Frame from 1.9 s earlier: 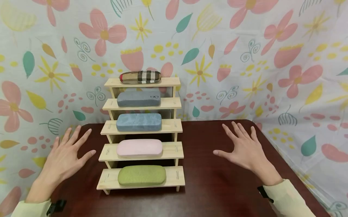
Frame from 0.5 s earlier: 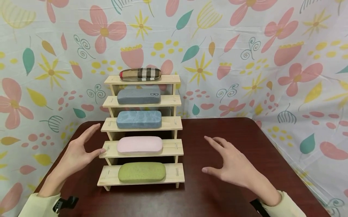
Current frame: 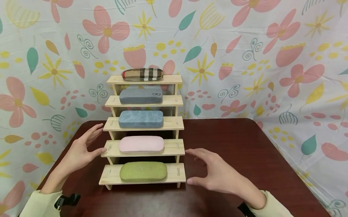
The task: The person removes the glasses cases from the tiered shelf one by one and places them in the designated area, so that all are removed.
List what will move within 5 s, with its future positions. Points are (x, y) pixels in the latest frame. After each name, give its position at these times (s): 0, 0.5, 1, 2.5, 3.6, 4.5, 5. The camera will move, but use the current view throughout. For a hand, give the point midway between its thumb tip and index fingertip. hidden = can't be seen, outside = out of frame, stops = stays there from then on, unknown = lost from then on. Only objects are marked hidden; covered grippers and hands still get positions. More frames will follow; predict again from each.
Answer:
right hand: (192, 166) (177, 176) (169, 171) (164, 172) (164, 172) (162, 174) (165, 172)

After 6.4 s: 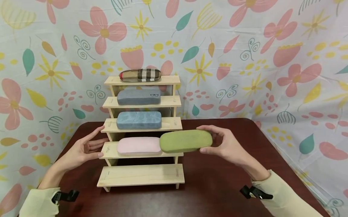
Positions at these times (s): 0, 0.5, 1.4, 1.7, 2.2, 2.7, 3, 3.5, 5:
green glasses case: (186, 140) (205, 130) (214, 134) (213, 136) (210, 135) (206, 133) (204, 132) stops
right hand: (204, 139) (223, 129) (230, 133) (227, 134) (223, 133) (219, 131) stops

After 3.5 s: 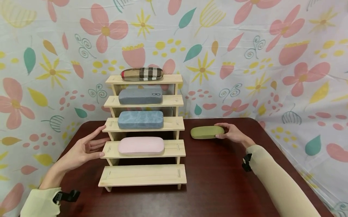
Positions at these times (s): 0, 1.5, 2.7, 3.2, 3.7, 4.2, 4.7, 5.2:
right hand: (221, 130) (220, 129) (222, 127) (226, 125) (219, 133) (204, 144) (181, 147) (167, 146)

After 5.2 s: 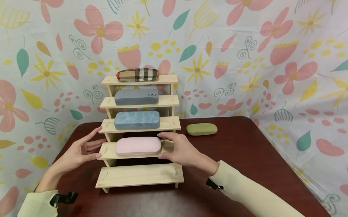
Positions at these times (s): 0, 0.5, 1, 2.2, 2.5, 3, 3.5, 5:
pink glasses case: (138, 146) (138, 146) (138, 146) (141, 147) (141, 147) (142, 148) (147, 150) (198, 138)
right hand: (164, 146) (158, 146) (157, 146) (159, 147) (159, 147) (159, 147) (164, 148) (216, 137)

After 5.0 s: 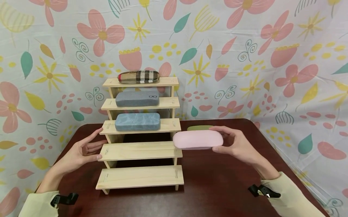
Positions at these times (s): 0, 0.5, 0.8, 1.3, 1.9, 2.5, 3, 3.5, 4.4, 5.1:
pink glasses case: (198, 140) (213, 143) (213, 144) (211, 143) (208, 142) (207, 141) (206, 141) (206, 141) (205, 141) (199, 144)
right hand: (217, 139) (229, 141) (228, 142) (225, 142) (223, 141) (222, 141) (222, 141) (222, 141) (222, 140) (226, 136)

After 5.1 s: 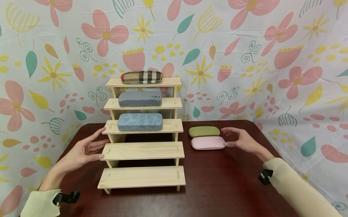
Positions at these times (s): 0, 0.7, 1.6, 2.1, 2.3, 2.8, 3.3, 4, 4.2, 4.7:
right hand: (228, 137) (208, 131) (173, 123) (166, 121) (163, 121) (160, 120) (162, 122) stops

